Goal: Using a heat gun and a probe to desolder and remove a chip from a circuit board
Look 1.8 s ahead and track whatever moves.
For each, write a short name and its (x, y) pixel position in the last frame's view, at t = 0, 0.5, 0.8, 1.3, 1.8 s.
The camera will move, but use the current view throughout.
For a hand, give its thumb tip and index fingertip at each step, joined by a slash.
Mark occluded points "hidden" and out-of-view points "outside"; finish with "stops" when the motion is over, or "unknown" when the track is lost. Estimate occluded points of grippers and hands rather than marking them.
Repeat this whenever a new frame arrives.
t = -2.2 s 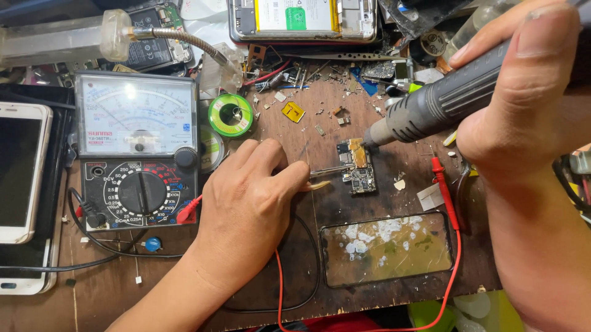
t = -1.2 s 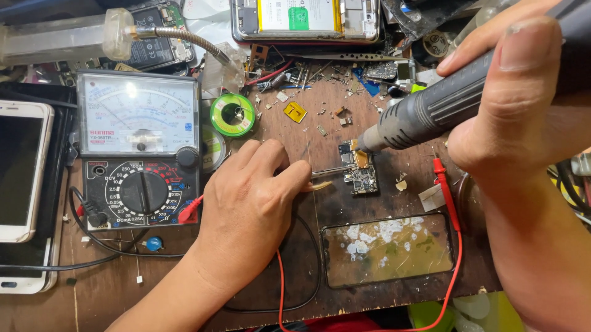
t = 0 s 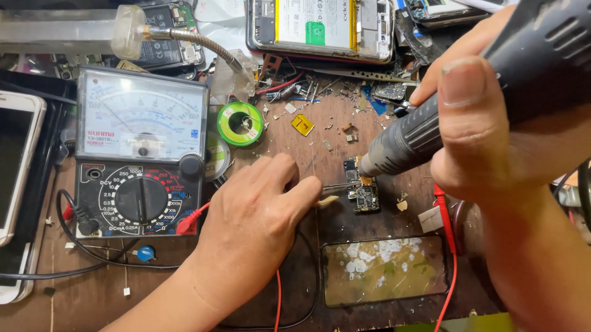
right hand: (440, 35)/(440, 99) (435, 25)/(432, 91) (445, 36)/(437, 104) (457, 25)/(441, 97) (470, 19)/(445, 95)

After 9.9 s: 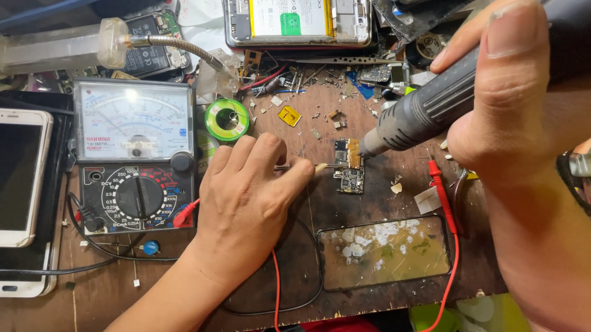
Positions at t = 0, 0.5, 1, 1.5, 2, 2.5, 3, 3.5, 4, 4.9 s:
grey hot air gun: (448, 100) (457, 102) (464, 114) (464, 114) (464, 115) (468, 114) (466, 113) (467, 104) stops
left hand: (299, 154)/(292, 172) (284, 158)/(289, 171) (275, 161)/(285, 174) (273, 159)/(282, 176) (281, 158)/(289, 176) (279, 160)/(290, 170) (273, 163)/(290, 171) (268, 165)/(288, 173) (268, 165)/(286, 174) (273, 163)/(289, 171)
right hand: (503, 9)/(447, 81) (507, 19)/(451, 85) (511, 28)/(453, 89) (514, 19)/(455, 83) (515, 19)/(455, 83) (530, 20)/(464, 83) (526, 19)/(461, 82) (529, 12)/(467, 73) (531, 14)/(468, 75) (539, 13)/(474, 74)

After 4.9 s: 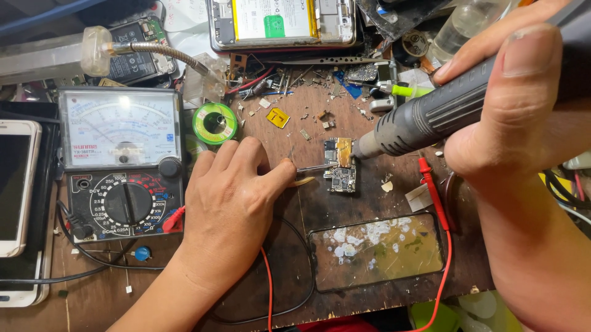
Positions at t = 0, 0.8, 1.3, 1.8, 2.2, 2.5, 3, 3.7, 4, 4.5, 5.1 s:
grey hot air gun: (449, 107) (447, 111) (446, 115) (450, 106) (450, 100) (450, 102) (448, 105) (438, 90) (425, 84) (418, 87) (435, 99)
left hand: (264, 168)/(279, 176) (270, 166)/(279, 177) (267, 167)/(279, 177) (268, 166)/(278, 177) (264, 165)/(277, 177) (266, 165)/(277, 177) (265, 167)/(277, 177) (265, 167)/(275, 181) (274, 168)/(274, 179) (270, 170)/(271, 181) (265, 170)/(269, 187)
right hand: (513, 14)/(456, 74) (514, 12)/(457, 70) (517, 14)/(459, 72) (524, 9)/(465, 68) (518, 1)/(462, 60) (520, 1)/(463, 60) (529, 6)/(469, 64) (513, 1)/(461, 56) outside/(442, 54) outside/(436, 57) (518, 8)/(463, 60)

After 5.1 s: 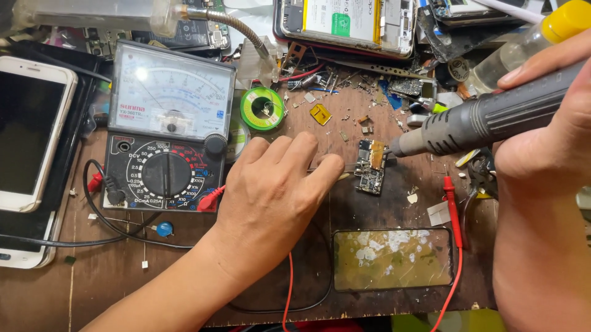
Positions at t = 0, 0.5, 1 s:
grey hot air gun: (489, 120) (491, 122) (528, 113)
metal tweezers: (346, 172) (337, 164) (340, 161)
left hand: (310, 160)/(314, 178) (306, 144)/(317, 166) (319, 141)/(311, 164)
right hand: outside/(522, 88) outside/(513, 102) outside/(523, 109)

